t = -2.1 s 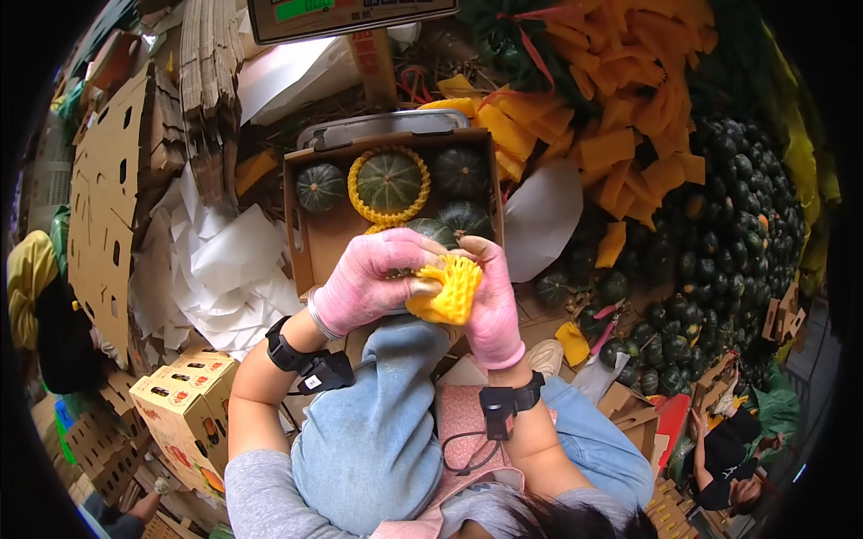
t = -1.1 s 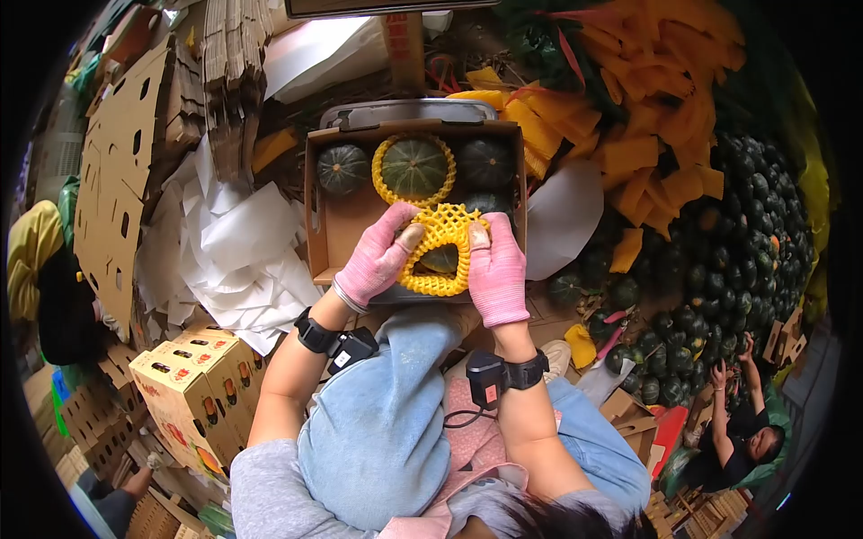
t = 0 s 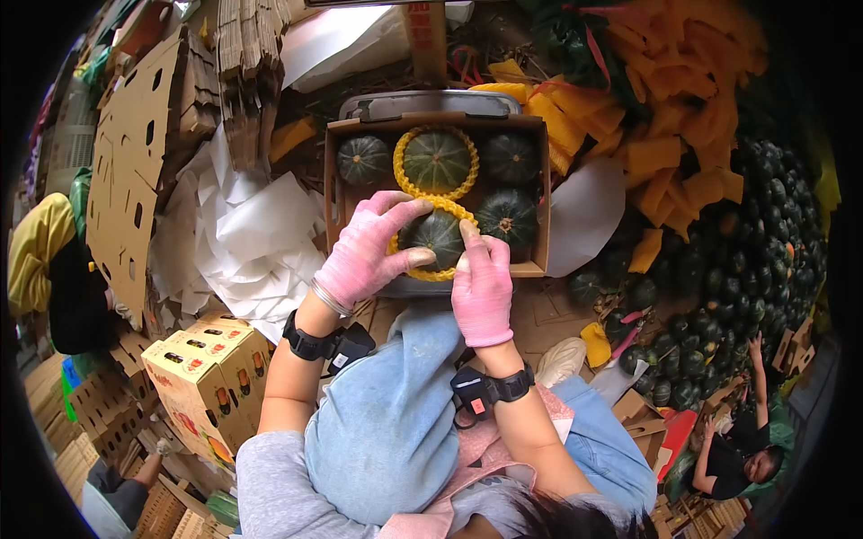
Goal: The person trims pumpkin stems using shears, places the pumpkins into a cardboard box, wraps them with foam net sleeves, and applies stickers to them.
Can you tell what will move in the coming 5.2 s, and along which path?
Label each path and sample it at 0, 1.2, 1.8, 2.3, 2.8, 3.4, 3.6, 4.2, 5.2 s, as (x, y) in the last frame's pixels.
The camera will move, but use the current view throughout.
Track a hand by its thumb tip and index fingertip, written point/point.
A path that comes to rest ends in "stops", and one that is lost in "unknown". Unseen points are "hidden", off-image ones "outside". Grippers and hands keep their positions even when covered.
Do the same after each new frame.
green pumpkin: (436, 239) (364, 221) stops
green pumpkin: (364, 160) hidden (501, 130) (485, 136) (485, 136) (485, 136) (485, 136) (485, 136) (432, 158)
yellow foam net sleeve: (434, 237) (363, 212) stops
yellow foam net sleeve: hidden hidden (589, 174) (538, 251) (494, 255) (477, 298) (479, 312) (484, 146) (434, 157)
left hand: (435, 262)/(430, 204) (381, 180)/(367, 131) (521, 233)/(532, 195) (531, 302)/(533, 289) (467, 245)/(483, 244) (454, 318)/(470, 292) (420, 339)/(429, 309) (476, 115)/(469, 109) (413, 149)/(425, 125)
right hand: (464, 262)/(466, 220) (579, 171)/(581, 149) (586, 218)/(618, 211) (492, 309)/(546, 254) (526, 276)/(522, 247) (487, 279)/(495, 274) (504, 321)/(527, 312) (519, 130)/(519, 131) (467, 155)/(457, 131)

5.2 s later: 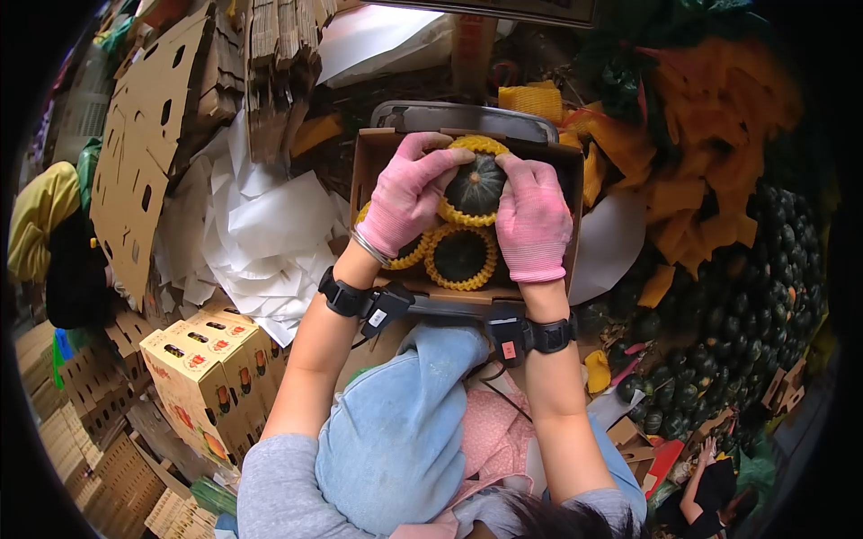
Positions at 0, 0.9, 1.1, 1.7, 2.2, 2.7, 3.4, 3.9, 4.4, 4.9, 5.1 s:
green pumpkin: (475, 183) (391, 152) (380, 184) (389, 173) stops
green pumpkin: (546, 187) (546, 187) (546, 187) (540, 187) (510, 162) (485, 169) (437, 183) (437, 183) (437, 183) (490, 192) (495, 192)
yellow foam net sleeve: (473, 181) (392, 136) (377, 173) (386, 172) stops
yellow foam net sleeve: (316, 133) (316, 133) (316, 133) (316, 136) (316, 138) (383, 178) (451, 263) (415, 283) (454, 185) (486, 186) (488, 186)
left hand: (454, 170)/(471, 147) (351, 186)/(339, 160) (351, 191)/(345, 164) (331, 143)/(321, 133) (315, 147)/(305, 141) (364, 222)/(350, 207) (427, 268)/(436, 251) (369, 236)/(402, 223) (421, 168)/(425, 160) (464, 158)/(447, 129) (477, 179)/(471, 139)
right hand: (507, 183)/(502, 158) (371, 174)/(406, 116) (365, 201)/(380, 151) (520, 200)/(537, 160) (496, 188)/(493, 133) (391, 205)/(406, 162) (449, 243)/(453, 208) (460, 301)/(440, 295) (484, 161)/(486, 149) (520, 176)/(532, 158) (522, 188)/(525, 172)

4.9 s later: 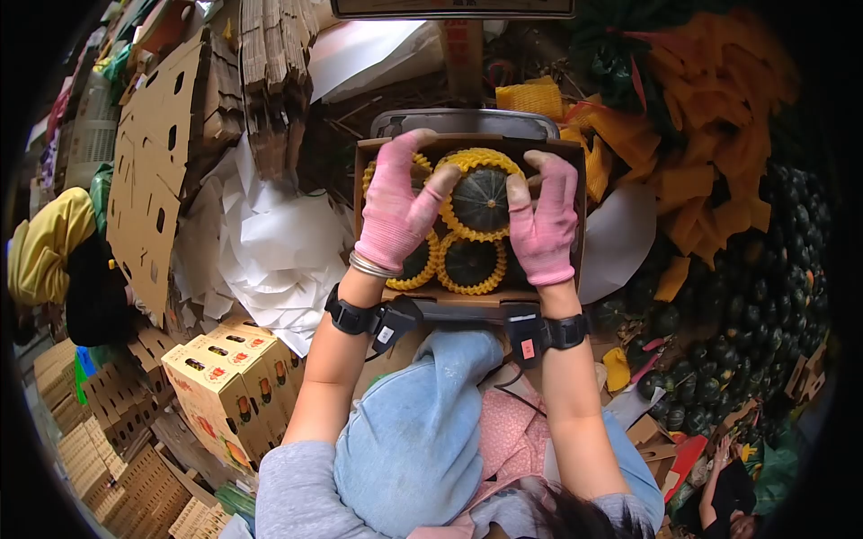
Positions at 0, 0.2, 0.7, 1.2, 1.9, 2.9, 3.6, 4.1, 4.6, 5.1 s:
green pumpkin: (481, 199) (487, 198) (543, 189) (545, 182) (537, 182) stops
green pumpkin: (538, 259) (538, 259) (538, 259) (538, 259) (538, 259) (538, 259) (534, 175) (522, 168) stops
yellow foam net sleeve: (479, 193) (482, 192) (534, 184) (538, 178) (546, 191) stops
yellow foam net sleeve: hidden hidden hidden hidden hidden (614, 257) (623, 273) (602, 262) (575, 268) (562, 291)
left hand: (457, 165)/(438, 137) (472, 185)/(462, 146) (499, 178)/(507, 164) (486, 208)/(493, 160) (534, 271)/(570, 257) (554, 287)/(573, 232) (531, 202)/(540, 160) (586, 295)/(580, 255) (558, 248)/(563, 264) (547, 299)/(552, 279)
right hand: (515, 178)/(526, 159) (520, 190)/(522, 173) (508, 218)/(570, 149) (530, 212)/(545, 154) (588, 180)/(598, 173) (623, 293)/(623, 299) (628, 283)/(632, 288) (600, 279)/(624, 275) (593, 271)/(595, 265) (558, 267)/(560, 256)

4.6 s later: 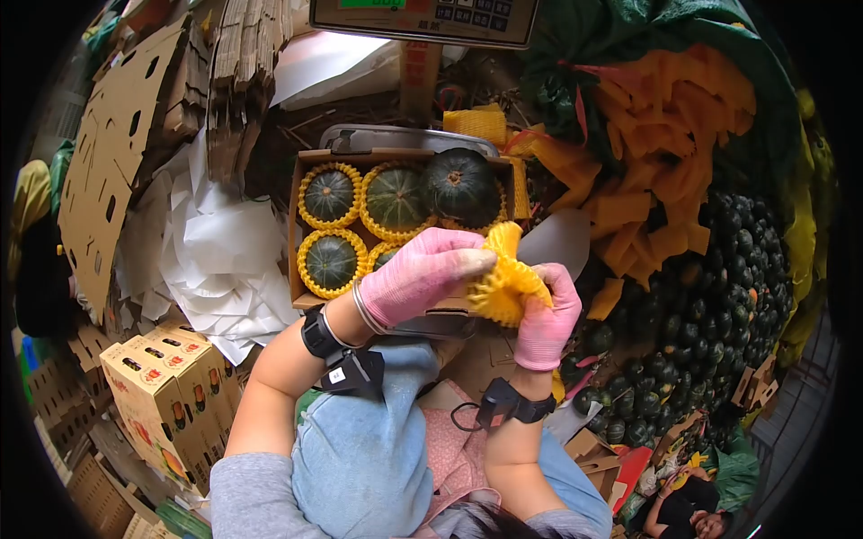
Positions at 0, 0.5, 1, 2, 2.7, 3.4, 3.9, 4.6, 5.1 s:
green pumpkin: (461, 186) (461, 186) (461, 186) (404, 271) (407, 266) (467, 286) (470, 277) (459, 257) (466, 261)
yellow foam net sleeve: (506, 279) (492, 299) (447, 255) (404, 260) (407, 266) (455, 281) (455, 277) (447, 255) (465, 262)
left hand: (489, 257)/(493, 273) (477, 307)/(482, 286) (422, 215)/(439, 216) (371, 231)/(370, 230) (398, 297)/(399, 233) (384, 389)/(437, 262) (424, 287)/(422, 238) (414, 284)/(422, 232) unknown
right hand: (524, 284)/(526, 278) (489, 278)/(491, 268) (543, 262)/(499, 220) (443, 230)/(443, 235) (442, 286)/(442, 245) (442, 324)/(521, 247) (467, 314)/(467, 234) (444, 289)/(455, 227) unknown

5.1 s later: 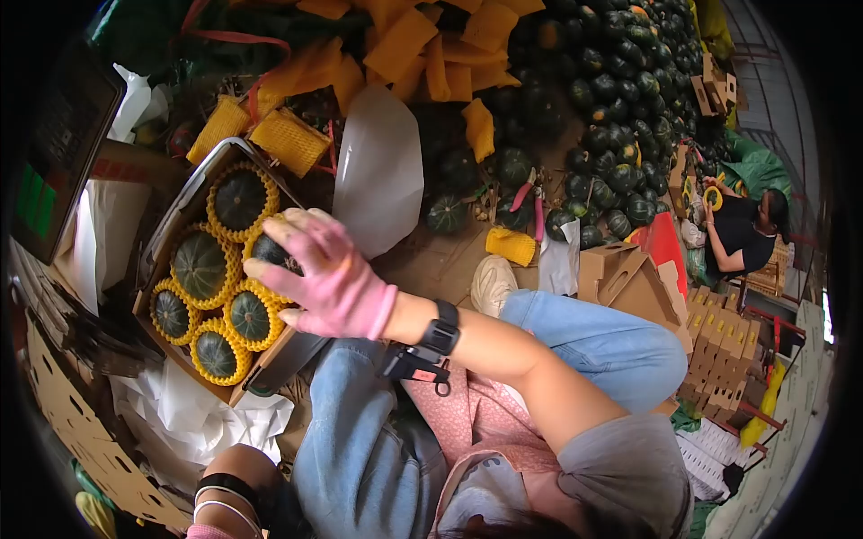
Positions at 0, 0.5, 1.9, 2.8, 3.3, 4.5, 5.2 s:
white sticker backing sheet: (105, 236) (105, 236) (105, 236) (105, 236) (87, 238) (173, 403) (179, 414)
orange sticker: hidden hidden hidden hidden hidden (230, 393) (220, 420)

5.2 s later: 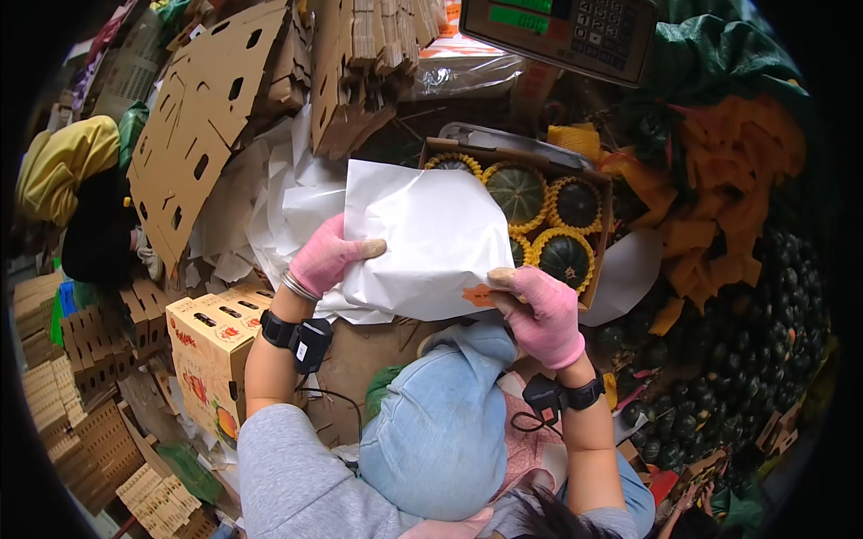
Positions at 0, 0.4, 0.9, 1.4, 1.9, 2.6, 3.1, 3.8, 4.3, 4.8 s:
white sticker backing sheet: (426, 243) (424, 241) (420, 253) (319, 221) stops
orange sticker: (479, 294) (484, 293) (466, 310) (518, 193) (517, 188) hidden hidden hidden hidden hidden
sheet of orange stickers: (452, 40) (452, 40) (452, 40) (452, 40) (452, 40) hidden hidden (455, 57) (504, 143) (525, 255)
left hand: (385, 246)/(389, 218) (386, 245)/(384, 211) (382, 248)/(386, 218) (312, 231)/(275, 190) (514, 255)/(514, 202) (476, 63)/(474, 51) (494, 48)/(485, 47) (479, 85)/(481, 77) (529, 273)/(534, 243) (484, 207)/(464, 133)
right hand: (495, 294)/(493, 278) (509, 289)/(512, 284) (496, 319)/(476, 315) (529, 179)/(545, 162) (525, 182)/(547, 168) (500, 207)/(505, 190) (500, 208)/(504, 194) (500, 207)/(504, 191) (523, 182)/(522, 168) (573, 277)/(609, 228)

